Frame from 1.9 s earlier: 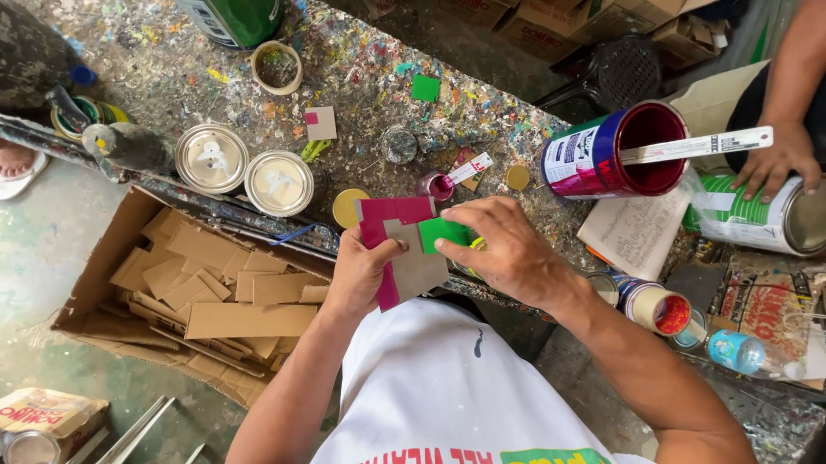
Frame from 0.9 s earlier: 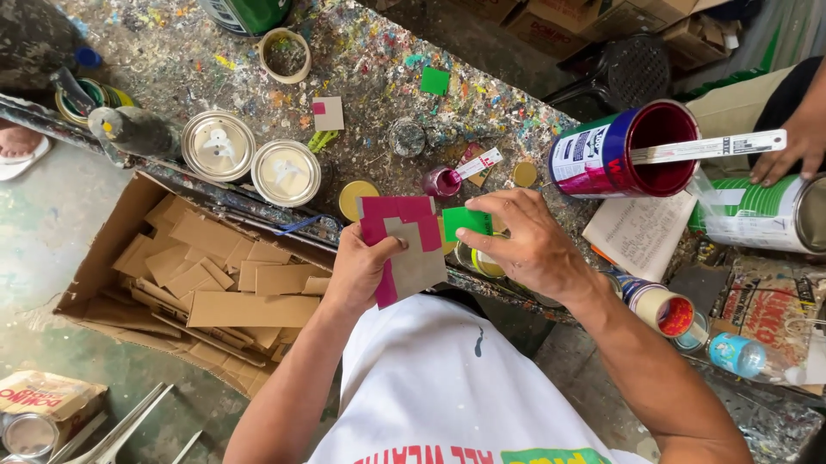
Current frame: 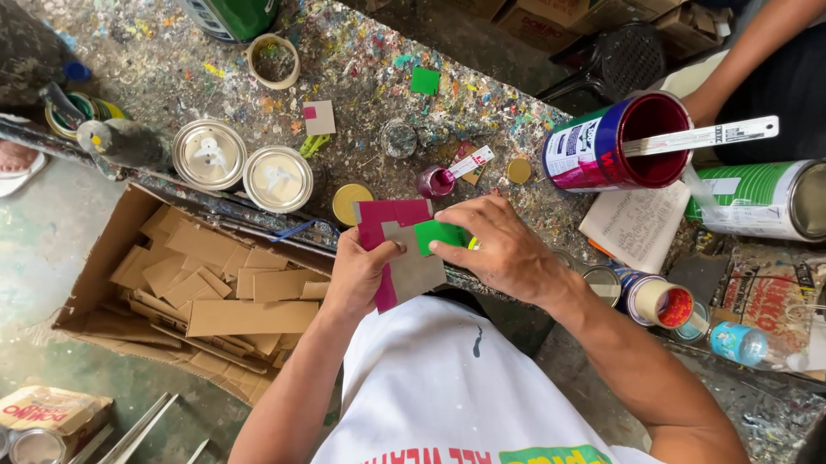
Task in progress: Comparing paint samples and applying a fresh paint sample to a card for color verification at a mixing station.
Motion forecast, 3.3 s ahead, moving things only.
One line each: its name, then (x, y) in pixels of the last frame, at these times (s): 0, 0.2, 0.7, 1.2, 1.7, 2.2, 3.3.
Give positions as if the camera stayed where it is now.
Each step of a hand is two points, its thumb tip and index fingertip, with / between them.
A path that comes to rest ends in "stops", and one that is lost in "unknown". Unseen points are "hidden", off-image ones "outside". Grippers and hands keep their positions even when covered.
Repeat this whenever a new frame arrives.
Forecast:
gray test card with magenta paint patches: (400, 251) (397, 251) (385, 251) (359, 257) (308, 264) (283, 255) outside
small green card: (439, 237) (456, 227) (477, 209) (450, 190) (453, 201) (327, 134) (492, 310)
left hand: (413, 247)/(409, 222) (407, 247)/(404, 222) (391, 247)/(389, 229) (363, 252)/(359, 240) (313, 253)/(311, 242) (288, 242)/(283, 229) outside/(563, 454)
right hand: (447, 249)/(432, 247) (466, 241)/(448, 238) (485, 227)/(473, 216) (454, 205)/(452, 193) (467, 216)/(459, 211) (358, 152)/(340, 126) (596, 444)/(655, 440)

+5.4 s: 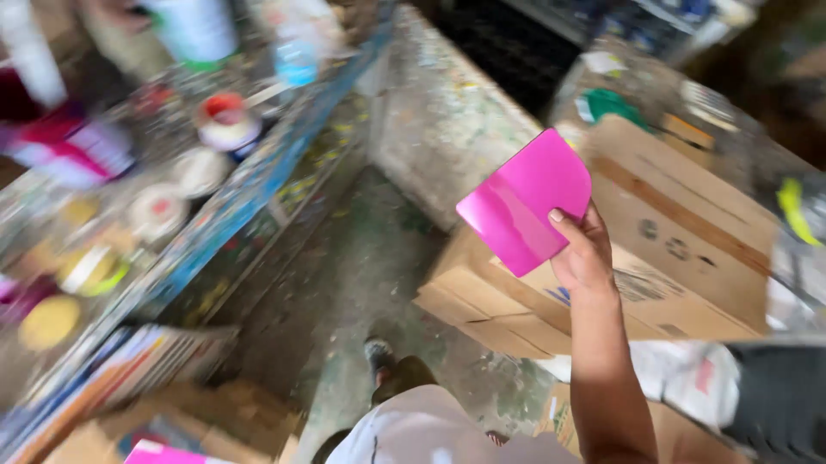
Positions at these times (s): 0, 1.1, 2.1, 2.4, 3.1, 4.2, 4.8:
gray test card with magenta paint patches: (165, 456) outside hidden hidden hidden hidden hidden
glossy magenta panel with a rounded corner: (527, 201) outside hidden hidden hidden hidden hidden
left hand: (219, 430)/(206, 442) outside unknown
right hand: (551, 212)/(566, 190) outside unknown

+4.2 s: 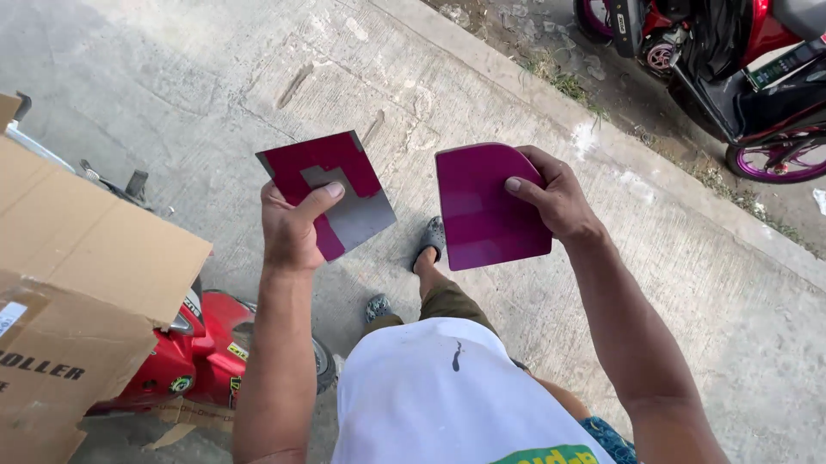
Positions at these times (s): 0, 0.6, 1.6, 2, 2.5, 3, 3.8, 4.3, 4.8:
gray test card with magenta paint patches: (328, 191) outside outside outside outside outside (326, 11) (399, 35) (448, 116)
glossy magenta panel with a rounded corner: (492, 206) outside outside outside outside outside outside outside outside
left hand: (344, 189)/(329, 163) outside outside outside outside outside (326, 1)/outside (391, 21)/(395, 17) (441, 112)/(453, 105)
right hand: (507, 181)/(496, 160) outside outside outside outside outside outside outside outside

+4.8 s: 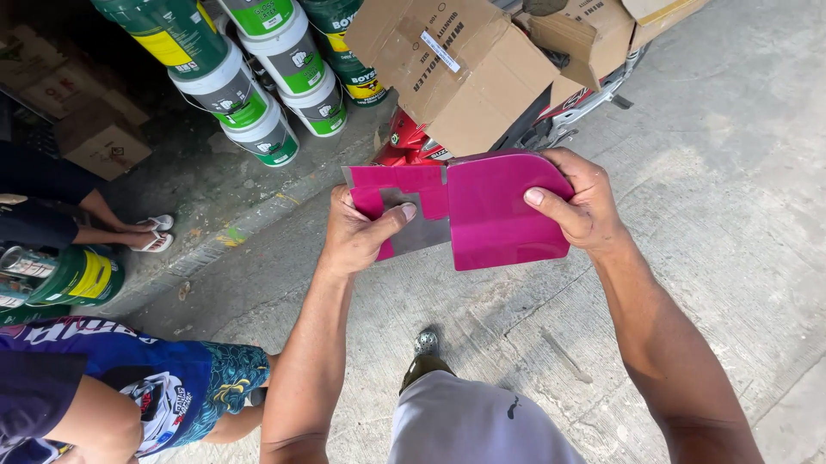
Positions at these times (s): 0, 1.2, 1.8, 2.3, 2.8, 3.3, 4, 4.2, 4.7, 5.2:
gray test card with magenta paint patches: (400, 210) (334, 201) (340, 217) (338, 224) (352, 251) (351, 255) (316, 236) (333, 228) (345, 214) (341, 218)
glossy magenta panel with a rounded corner: (508, 210) (423, 197) (427, 215) (425, 219) (426, 205) (423, 205) (432, 163) (436, 157) (432, 159) (429, 163)
left hand: (409, 213)/(404, 213) (344, 193)/(338, 178) (345, 210)/(338, 198) (348, 217)/(341, 206) (362, 242)/(357, 227) (361, 246)/(356, 230) (325, 233)/(315, 222) (345, 227)/(336, 218) (359, 212)/(351, 202) (355, 217)/(345, 208)
right hand: (527, 192)/(525, 170) (420, 171)/(415, 159) (422, 185)/(416, 174) (420, 193)/(416, 183) (426, 180)/(424, 172) (422, 181)/(422, 172) (440, 179)/(445, 158) (438, 177)/(442, 157) (438, 181)/(442, 156) (434, 185)/(438, 160)

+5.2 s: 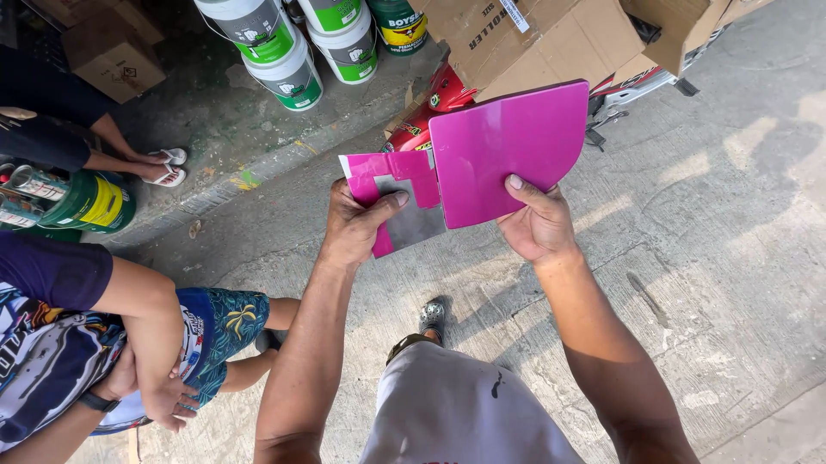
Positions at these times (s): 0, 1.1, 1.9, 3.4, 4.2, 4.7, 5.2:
gray test card with magenta paint patches: (394, 201) (389, 195) (396, 192) (404, 204) (400, 210) (396, 215) (349, 147)
glossy magenta panel with a rounded corner: (507, 152) (525, 146) (519, 145) (486, 172) (469, 179) (452, 182) (406, 114)
left hand: (409, 201)/(401, 190) (400, 195)/(394, 182) (412, 189)/(406, 179) (418, 198)/(411, 182) (408, 204)/(400, 196) (404, 207)/(397, 201) (360, 143)/(352, 134)
right hand: (508, 178)/(519, 150) (517, 176)/(538, 141) (517, 173)/(533, 143) (493, 192)/(500, 174) (473, 191)/(479, 179) (457, 190)/(463, 180) (412, 125)/(415, 110)

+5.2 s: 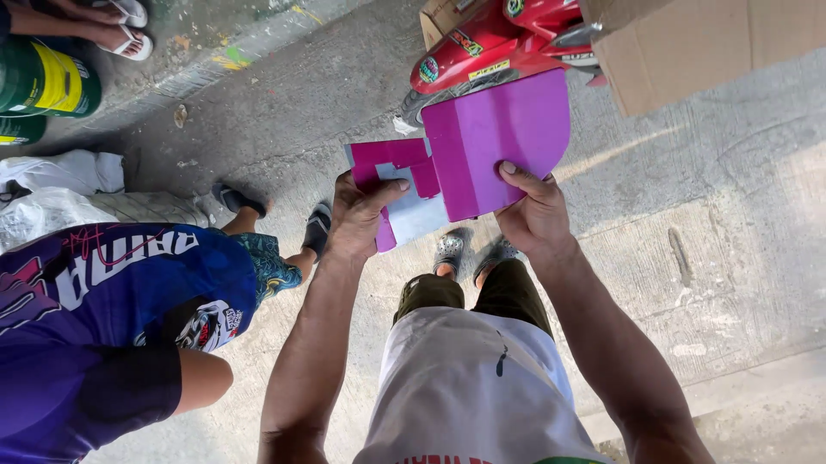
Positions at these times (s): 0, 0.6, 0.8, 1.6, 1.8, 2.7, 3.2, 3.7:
gray test card with magenta paint patches: (399, 191) outside outside hidden hidden outside outside outside
glossy magenta panel with a rounded corner: (496, 143) outside outside hidden hidden outside outside outside
left hand: (416, 186)/(405, 168) outside outside unknown
right hand: (502, 164)/(512, 140) outside outside unknown

